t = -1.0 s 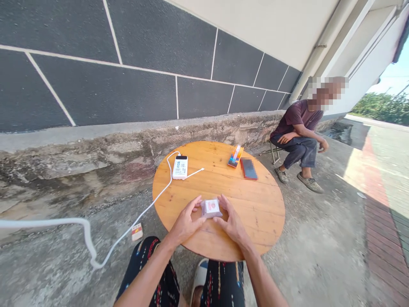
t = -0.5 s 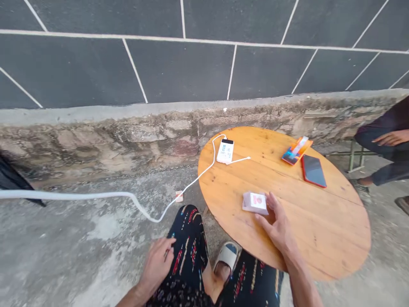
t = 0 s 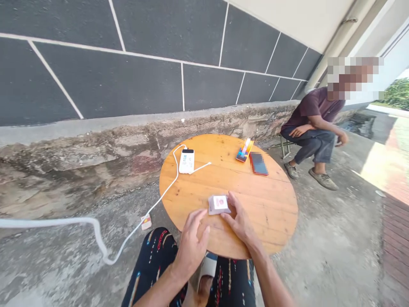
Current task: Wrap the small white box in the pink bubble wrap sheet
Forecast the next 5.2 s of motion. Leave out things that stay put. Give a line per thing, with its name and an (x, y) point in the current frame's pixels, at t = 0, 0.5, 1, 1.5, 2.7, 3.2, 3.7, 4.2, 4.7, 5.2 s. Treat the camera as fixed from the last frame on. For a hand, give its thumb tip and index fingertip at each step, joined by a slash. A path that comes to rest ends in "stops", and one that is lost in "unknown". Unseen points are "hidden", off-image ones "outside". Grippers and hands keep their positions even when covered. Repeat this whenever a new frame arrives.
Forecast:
left hand: (206, 228)/(208, 212) (213, 212)/(213, 198) (213, 213)/(215, 200) (210, 217)/(211, 200) (207, 214)/(208, 201) (208, 213)/(210, 204) (214, 213)/(212, 197) (214, 207)/(214, 200) (215, 208)/(214, 201) (215, 209)/(214, 204)
right hand: (224, 213)/(230, 193) (223, 215)/(227, 194) (222, 213)/(224, 199) (240, 231)/(244, 217) (241, 232)/(242, 221) (245, 235)/(242, 227) (228, 207)/(224, 203) (224, 202)/(221, 203) (226, 197)/(223, 199) (226, 188)/(224, 191)

